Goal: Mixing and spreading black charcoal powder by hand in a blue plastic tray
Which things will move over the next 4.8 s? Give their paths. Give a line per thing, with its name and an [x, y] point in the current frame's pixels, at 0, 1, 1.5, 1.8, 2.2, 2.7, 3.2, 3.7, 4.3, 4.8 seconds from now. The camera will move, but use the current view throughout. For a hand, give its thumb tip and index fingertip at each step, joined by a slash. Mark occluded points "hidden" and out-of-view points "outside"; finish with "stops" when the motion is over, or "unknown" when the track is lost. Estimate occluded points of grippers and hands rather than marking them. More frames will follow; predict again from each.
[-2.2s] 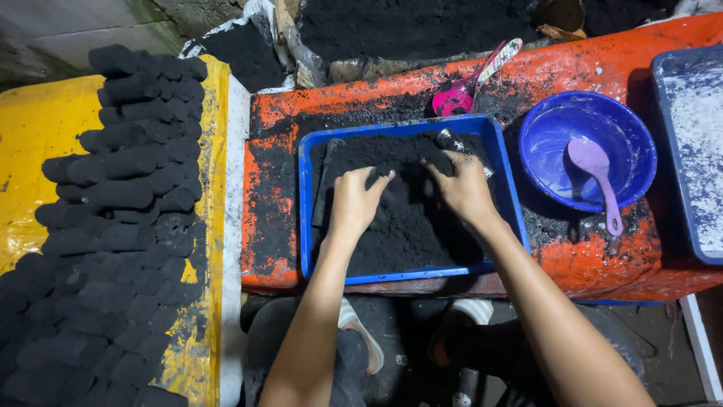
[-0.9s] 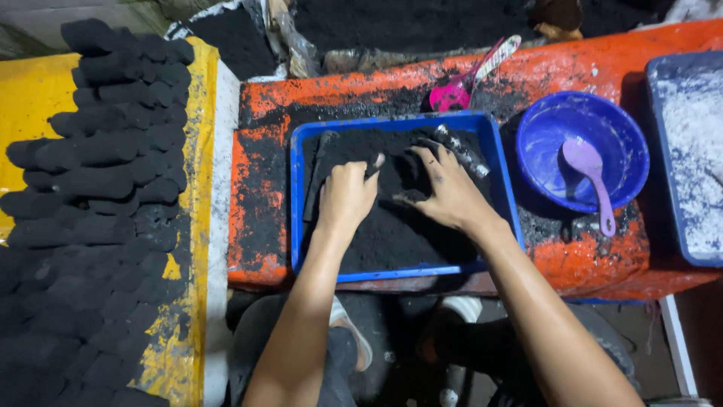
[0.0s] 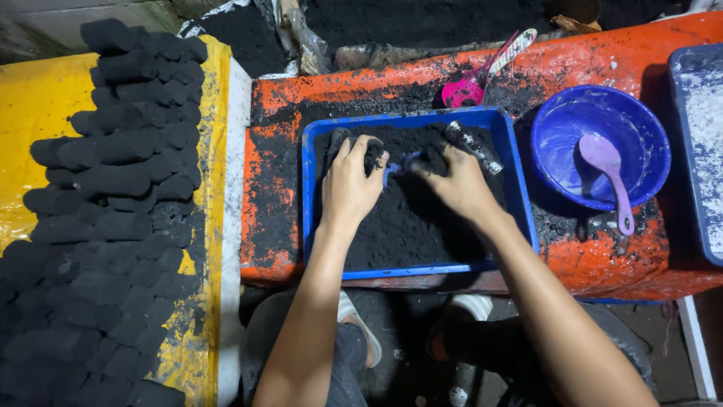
left hand: [384, 157]/[379, 146] [441, 216]/[416, 157] [396, 179]/[392, 173] [386, 149]/[370, 130] [395, 150]/[379, 130] [394, 154]/[389, 143] [388, 153]/[381, 141] stops
right hand: [417, 170]/[422, 160] [438, 148]/[445, 122] [438, 172]/[438, 136] [425, 257]/[426, 162] [359, 243]/[353, 201] [425, 175]/[422, 135] [428, 177]/[433, 130] [367, 247]/[354, 207] [429, 157]/[432, 141] [414, 151]/[411, 136]

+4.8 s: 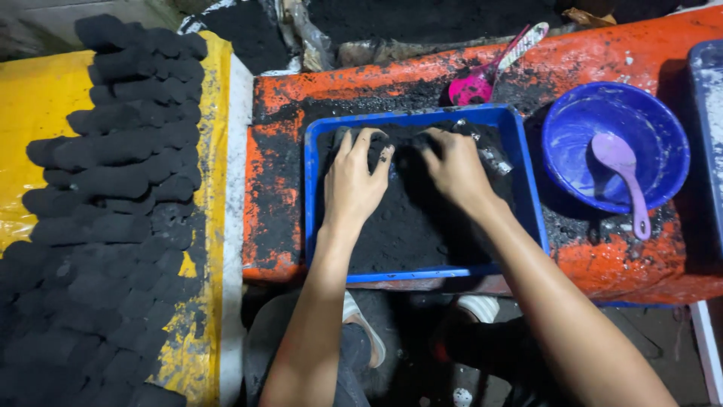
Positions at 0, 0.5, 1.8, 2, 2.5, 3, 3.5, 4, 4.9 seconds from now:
left hand: [389, 150]/[383, 138] [383, 149]/[381, 140] [388, 158]/[386, 149] [389, 157]/[387, 146] [377, 146]/[374, 142] [368, 141]/[365, 135] [370, 144]/[363, 126] [391, 202]/[389, 170] [396, 182]/[391, 169]
right hand: [418, 150]/[415, 134] [385, 220]/[379, 199] [409, 159]/[421, 171] [399, 165]/[397, 163] [394, 235]/[412, 153] [345, 239]/[347, 189] [405, 159]/[405, 159] [434, 148]/[434, 147] [456, 175]/[450, 149]

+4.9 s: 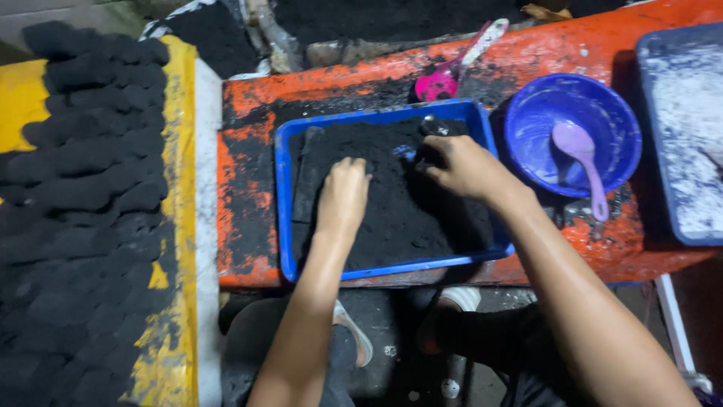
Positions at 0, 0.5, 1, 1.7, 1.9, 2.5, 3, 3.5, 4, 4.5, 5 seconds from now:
left hand: [369, 180]/[364, 168] [378, 159]/[368, 157] [367, 163]/[379, 152] [342, 147]/[336, 151] [346, 146]/[339, 154] [355, 161]/[343, 138] [361, 164]/[356, 149] [359, 165]/[358, 157] [378, 198]/[365, 154] [362, 171]/[351, 172] [352, 164]/[350, 161]
right hand: [425, 170]/[419, 144] [427, 169]/[421, 146] [424, 171]/[418, 147] [346, 227]/[338, 209] [355, 199]/[346, 185] [403, 152]/[407, 157] [422, 144]/[420, 126] [413, 169]/[407, 155] [396, 186]/[382, 136] [397, 159]/[397, 151] [402, 245]/[377, 165]

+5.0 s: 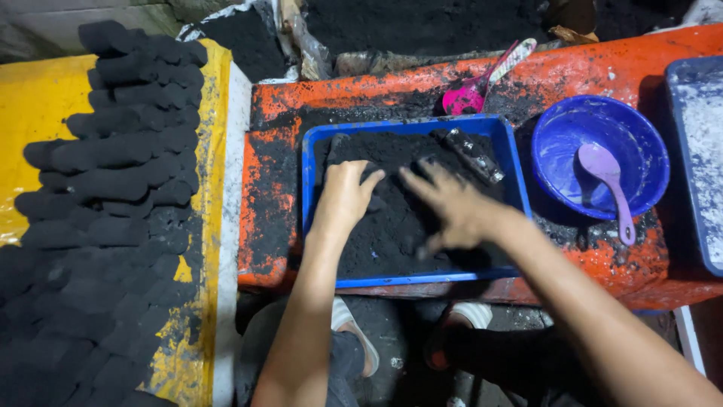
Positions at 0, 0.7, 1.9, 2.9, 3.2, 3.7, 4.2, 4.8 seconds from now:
left hand: [380, 171]/[377, 169] [364, 160]/[361, 156] [425, 181]/[418, 172] [395, 176]/[392, 178] [387, 159]/[380, 165] [370, 146]/[367, 143] [373, 151]/[373, 152] [376, 163]/[375, 159]
right hand: [424, 255]/[403, 174] [396, 185]/[386, 169] [423, 219]/[418, 164] [450, 260]/[442, 171] [414, 248]/[414, 165] [396, 216]/[383, 192] [438, 161]/[440, 157] [474, 171]/[462, 150]

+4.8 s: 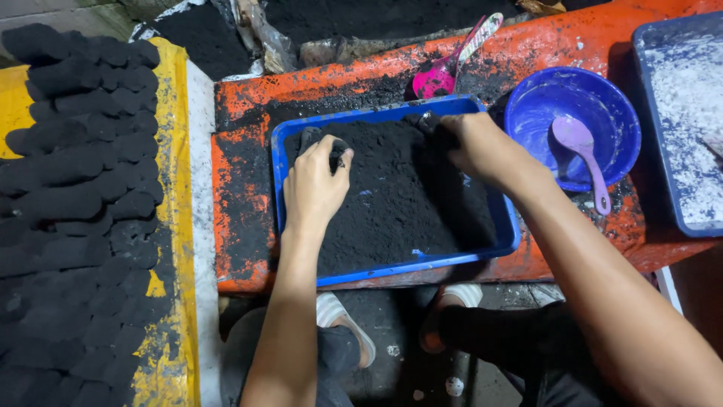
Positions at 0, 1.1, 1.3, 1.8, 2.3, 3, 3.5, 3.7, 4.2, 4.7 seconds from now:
left hand: [345, 154]/[344, 150] [326, 151]/[323, 148] [342, 173]/[333, 163] [435, 214]/[361, 158] [430, 204]/[435, 168] [371, 147]/[362, 148] [342, 149]/[342, 157] [342, 135]/[337, 166] [340, 123]/[338, 143] [364, 181]/[359, 176]
right hand: [448, 154]/[435, 133] [386, 183]/[380, 167] [390, 167]/[374, 140] [441, 180]/[431, 141] [441, 154]/[435, 134] [430, 156]/[423, 138] [350, 233]/[351, 163] [350, 220]/[340, 190] [371, 149]/[378, 139] [390, 144]/[393, 151]

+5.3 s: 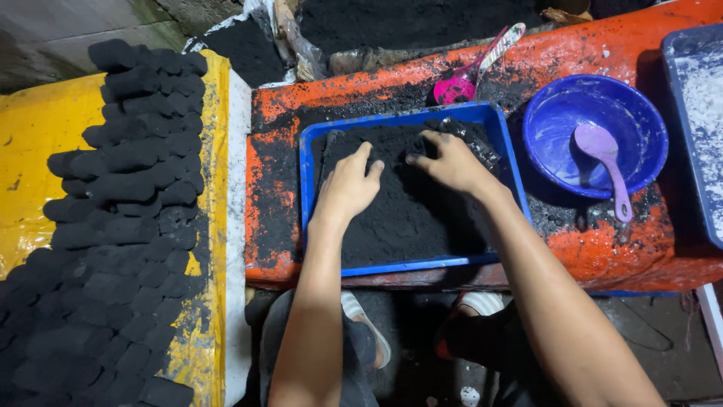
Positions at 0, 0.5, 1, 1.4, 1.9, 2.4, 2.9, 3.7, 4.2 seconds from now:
left hand: [378, 165]/[370, 148] [383, 160]/[370, 158] [377, 155]/[372, 157] [350, 148]/[340, 148] [317, 137]/[318, 142] [317, 136]/[317, 140] [331, 133]/[330, 137] [339, 137]/[331, 120] [363, 148]/[353, 119]
right hand: [415, 159]/[415, 142] [418, 161]/[415, 139] [427, 156]/[424, 142] [396, 163]/[408, 123] [355, 186]/[355, 130] [360, 176]/[361, 132] [344, 230]/[341, 188] [372, 222]/[355, 189] [408, 155]/[408, 125]

